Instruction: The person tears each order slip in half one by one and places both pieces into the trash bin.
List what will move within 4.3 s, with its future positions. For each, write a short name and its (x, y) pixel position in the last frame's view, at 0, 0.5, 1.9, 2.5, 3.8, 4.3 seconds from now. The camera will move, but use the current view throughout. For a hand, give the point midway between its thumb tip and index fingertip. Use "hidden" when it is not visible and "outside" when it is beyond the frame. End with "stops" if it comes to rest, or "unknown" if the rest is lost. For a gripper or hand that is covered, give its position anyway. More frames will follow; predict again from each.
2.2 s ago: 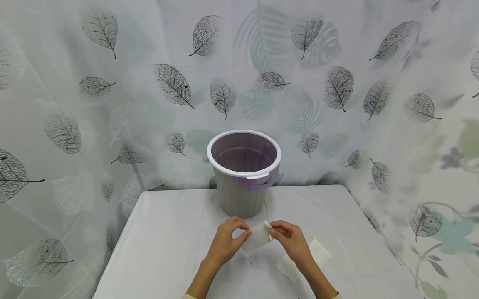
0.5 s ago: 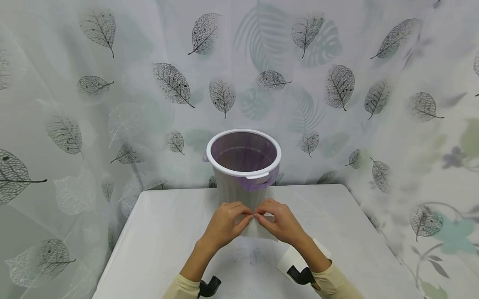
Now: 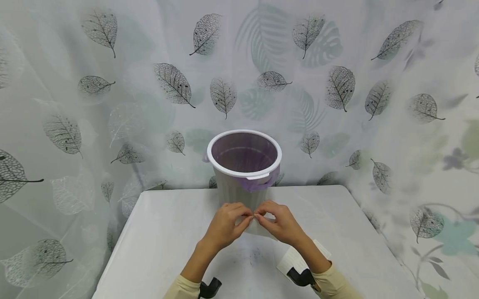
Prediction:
white paper order slip: (257, 228) (260, 230) (259, 225) (259, 224) (254, 220) (261, 216)
left hand: (255, 218) (255, 218) (251, 218) (250, 216) (246, 212) (241, 207)
right hand: (257, 218) (258, 217) (262, 214) (262, 212) (265, 208) (269, 206)

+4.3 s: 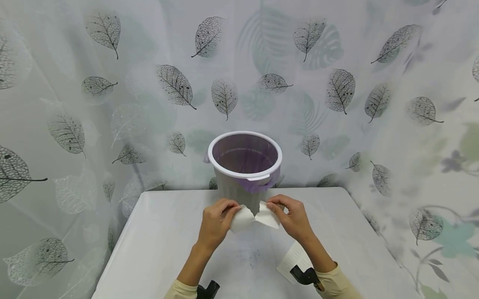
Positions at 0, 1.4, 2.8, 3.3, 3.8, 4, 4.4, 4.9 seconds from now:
white paper order slip: (262, 217) (273, 186) (258, 160) (254, 162) (256, 161) (247, 169) hidden hidden
left hand: (242, 208) (229, 175) (236, 152) (237, 153) (236, 153) (235, 154) (237, 160) (239, 188)
right hand: (270, 206) (277, 174) (257, 150) (253, 151) (254, 150) (257, 148) (264, 154) (281, 185)

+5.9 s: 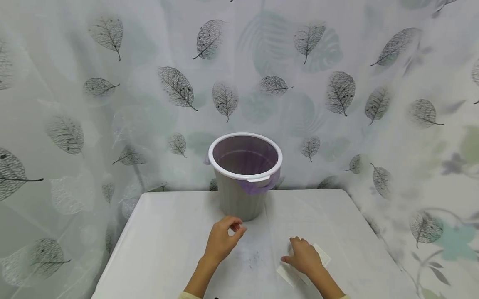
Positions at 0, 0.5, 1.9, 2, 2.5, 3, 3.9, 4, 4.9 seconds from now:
white paper order slip: (287, 271) (287, 266) (270, 252) (268, 253) (261, 243) (258, 236) (260, 240) (260, 240) (263, 234)
left hand: (246, 227) (247, 231) (260, 237) (259, 236) (251, 232) (252, 226) (260, 232) (260, 231) (256, 228)
right hand: (289, 252) (288, 265) (267, 238) (267, 237) (267, 229) (265, 224) (261, 229) (261, 229) (269, 222)

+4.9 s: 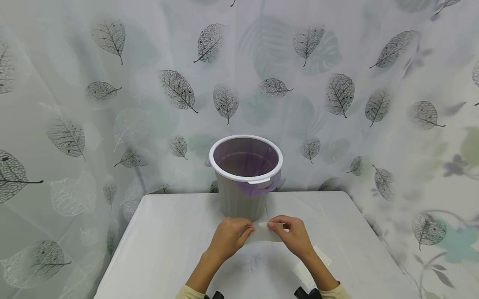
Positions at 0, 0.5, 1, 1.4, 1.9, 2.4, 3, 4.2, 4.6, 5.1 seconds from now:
white paper order slip: (262, 233) (263, 233) (264, 233) (267, 229) (275, 225) (279, 211) (267, 179) (253, 163) hidden hidden
left hand: (256, 230) (256, 229) (256, 228) (254, 225) (247, 220) (241, 204) (238, 175) (237, 161) (236, 163) (235, 175)
right hand: (270, 224) (270, 223) (271, 222) (273, 219) (279, 214) (284, 200) (272, 170) (254, 158) (256, 161) (264, 172)

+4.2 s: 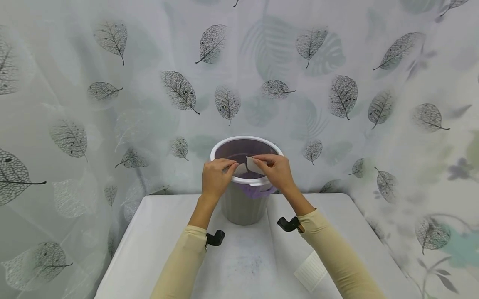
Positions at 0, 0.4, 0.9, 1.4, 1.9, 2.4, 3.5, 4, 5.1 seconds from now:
white paper order slip: (311, 271) (311, 271) (311, 271) (311, 271) (311, 271) (311, 271) (302, 261) (284, 264) (264, 259)
left hand: (239, 163) (237, 165) (237, 177) (241, 197) (251, 224) (263, 256) (262, 257) (268, 254) (260, 250)
right hand: (256, 160) (258, 162) (266, 174) (277, 193) (284, 218) (296, 254) (299, 258) (274, 249) (271, 246)

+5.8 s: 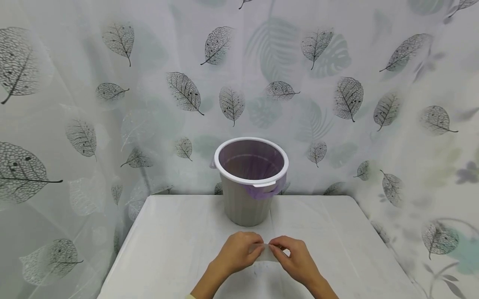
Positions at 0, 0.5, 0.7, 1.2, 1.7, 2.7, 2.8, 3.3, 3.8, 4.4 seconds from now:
white paper order slip: (266, 254) (269, 258) (270, 259) (273, 250) (275, 245) (283, 239) (283, 238) (286, 218) (277, 185) (265, 165)
left hand: (266, 248) (268, 248) (269, 248) (264, 238) (262, 234) (252, 226) (251, 225) (249, 205) (245, 172) (244, 156)
right hand: (271, 247) (269, 246) (269, 245) (277, 237) (280, 232) (287, 227) (288, 227) (285, 208) (275, 177) (265, 156)

